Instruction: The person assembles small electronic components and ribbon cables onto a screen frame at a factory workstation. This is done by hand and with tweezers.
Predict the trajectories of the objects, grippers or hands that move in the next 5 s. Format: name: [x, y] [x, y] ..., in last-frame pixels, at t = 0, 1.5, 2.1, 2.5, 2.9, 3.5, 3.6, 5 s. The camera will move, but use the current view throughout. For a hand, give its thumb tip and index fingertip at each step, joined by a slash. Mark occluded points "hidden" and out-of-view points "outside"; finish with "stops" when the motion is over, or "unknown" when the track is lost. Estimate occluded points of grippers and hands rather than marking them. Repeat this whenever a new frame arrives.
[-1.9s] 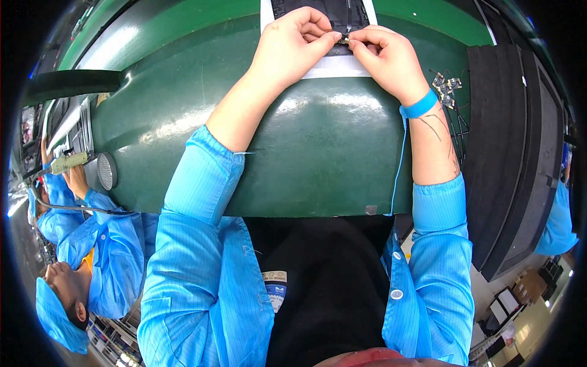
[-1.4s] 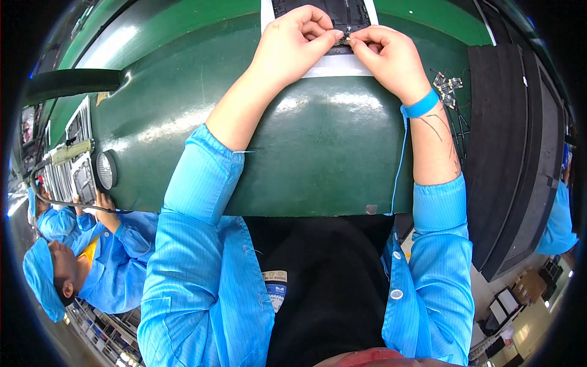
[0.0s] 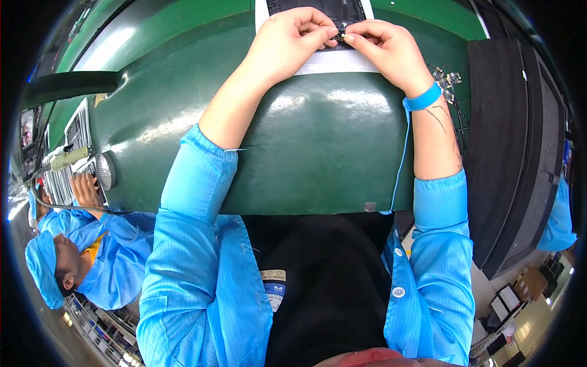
small circuit board with ribbon cable: [339, 36] [328, 45] [329, 47] stops
left hand: [334, 31]/[333, 30] [318, 13]/[323, 13] [327, 20]/[332, 19] [327, 13]/[337, 20] [320, 11]/[330, 18] [314, 9]/[325, 18] [317, 10]/[328, 19] [320, 8]/[332, 21]
right hand: [348, 39]/[347, 31] [343, 38]/[346, 28] [345, 45]/[344, 38] [350, 51]/[344, 43] [347, 48]/[341, 41] [346, 48]/[339, 40] [346, 48]/[339, 40] [349, 48]/[344, 40]

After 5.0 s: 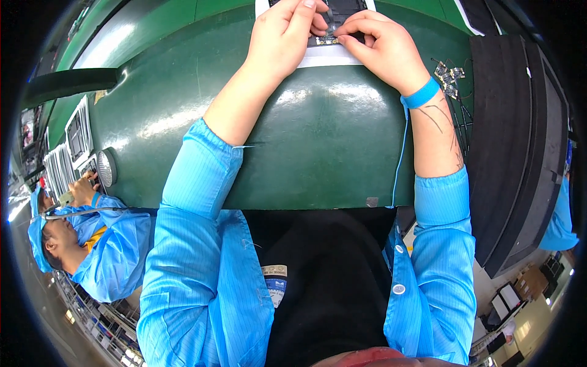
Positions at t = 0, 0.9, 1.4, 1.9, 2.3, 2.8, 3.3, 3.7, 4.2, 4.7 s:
black screen frame on white foam sheet: [336, 7] [308, 9] [277, 3] outside outside outside stops
small circuit board with ribbon cable: [327, 39] [321, 33] outside stops
small circuit board with ribbon cable: hidden hidden hidden hidden hidden [440, 68] [438, 63] [443, 49] [489, 14] [342, 25]
left hand: outside/[325, 11] outside [214, 7]/[214, 1] outside outside [292, 8]/[295, 3] [293, 7]/[296, 2] [293, 7]/[296, 3] [292, 8]/[295, 4] [334, 37]/[350, 16]
right hand: [344, 37]/[339, 30] [340, 32]/[337, 29] [333, 16]/[326, 11] [340, 28]/[338, 25] [339, 33]/[336, 29] [434, 48]/[438, 41] [441, 75]/[445, 59] [448, 49]/[448, 42] [481, 15]/[488, 6] [343, 29]/[340, 2]

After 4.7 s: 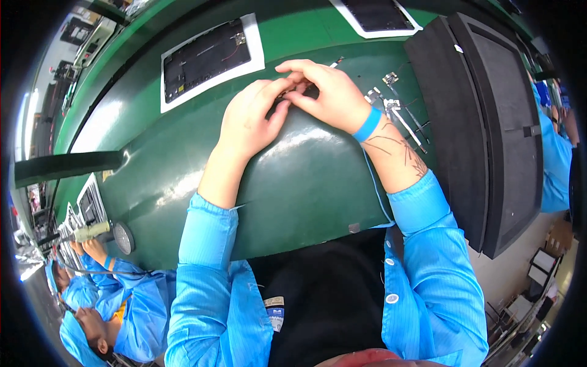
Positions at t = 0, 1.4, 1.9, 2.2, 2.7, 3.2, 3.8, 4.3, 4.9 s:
black screen frame on white foam sheet: [374, 13] [374, 13] [374, 13] [374, 13] [374, 13] [374, 13] [356, 16] [341, 42] [307, 70]
small circuit board with ribbon cable: [288, 92] [277, 84] [275, 85] [279, 81] [276, 80] [273, 76] [278, 73] stops
left hand: [286, 102]/[292, 82] [276, 89]/[277, 79] [277, 87]/[276, 80] [282, 85]/[280, 78] [281, 83]/[277, 76] [273, 78]/[272, 72] [277, 76]/[276, 71] stops
right hand: [290, 95]/[282, 72] [306, 88]/[302, 82] [309, 92]/[304, 85] [308, 94]/[303, 83] [298, 87]/[297, 64] [311, 54]/[329, 36] [332, 54]/[347, 39] [311, 76]/[303, 72] [317, 71]/[313, 65]

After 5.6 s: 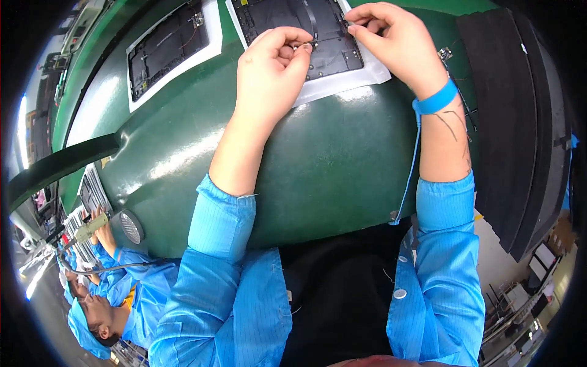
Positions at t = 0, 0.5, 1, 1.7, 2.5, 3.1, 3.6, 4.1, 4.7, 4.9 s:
small circuit board with ribbon cable: [310, 45] [317, 43] [321, 43] [322, 42] stops
left hand: [308, 48]/[307, 40] [315, 46]/[314, 37] [318, 44]/[316, 35] [319, 43]/[318, 33] [318, 40]/[317, 33] [317, 37]/[316, 30] [317, 36]/[316, 29] [320, 38]/[319, 32] stops
right hand: [355, 27]/[353, 18] [350, 43]/[357, 39] [349, 41]/[358, 37] [357, 31]/[355, 31] [339, 40]/[334, 38] [337, 41]/[337, 42] [339, 45]/[337, 42] [339, 47]/[339, 45] stops

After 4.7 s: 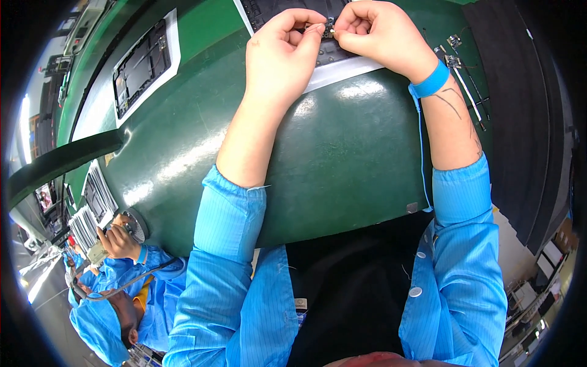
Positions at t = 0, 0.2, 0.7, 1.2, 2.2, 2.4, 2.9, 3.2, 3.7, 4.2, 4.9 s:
small circuit board with ribbon cable: [328, 31] [329, 32] [327, 31] [327, 30] [328, 34] [335, 34] [333, 39] [332, 39] [326, 53] [307, 63] [315, 63]
left hand: [320, 28]/[320, 23] [319, 30]/[320, 24] [316, 29]/[317, 23] [316, 28]/[317, 22] [317, 30]/[318, 24] [321, 32]/[322, 25] [321, 36]/[326, 30] [322, 36]/[325, 30] [314, 29]/[315, 25] [273, 21]/[281, 22] [275, 30]/[252, 13]
right hand: [339, 38]/[341, 35] [341, 39]/[344, 36] [339, 38]/[341, 36] [339, 36]/[340, 35] [340, 35]/[337, 34] [352, 40]/[344, 36] [343, 41]/[337, 37] [341, 40]/[336, 38] [331, 33]/[329, 33] [314, 58]/[320, 48] [323, 59]/[326, 47]

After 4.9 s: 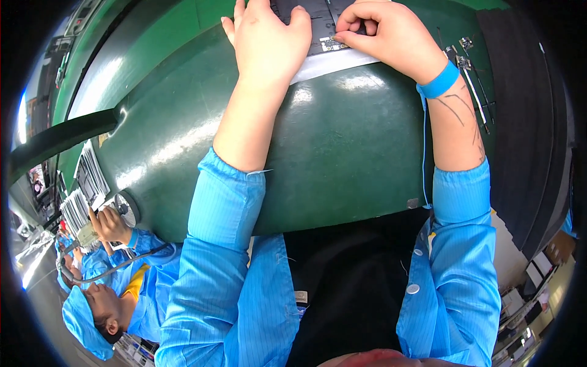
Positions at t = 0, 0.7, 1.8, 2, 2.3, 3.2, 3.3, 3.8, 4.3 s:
black screen frame on white foam sheet: [317, 13] [307, 12] outside outside outside outside stops
small circuit board with ribbon cable: [331, 43] [329, 36] hidden hidden hidden outside outside hidden hidden
left hand: [293, 7]/outside outside [245, 2]/outside outside outside [331, 17]/[331, 2] stops
right hand: [342, 38]/[347, 27] [335, 31]/[351, 27] outside/[395, 12] [361, 2]/[383, 15] [352, 11]/[383, 23] [414, 26]/[419, 23] [444, 40]/[450, 36] [451, 47]/[459, 39] outside

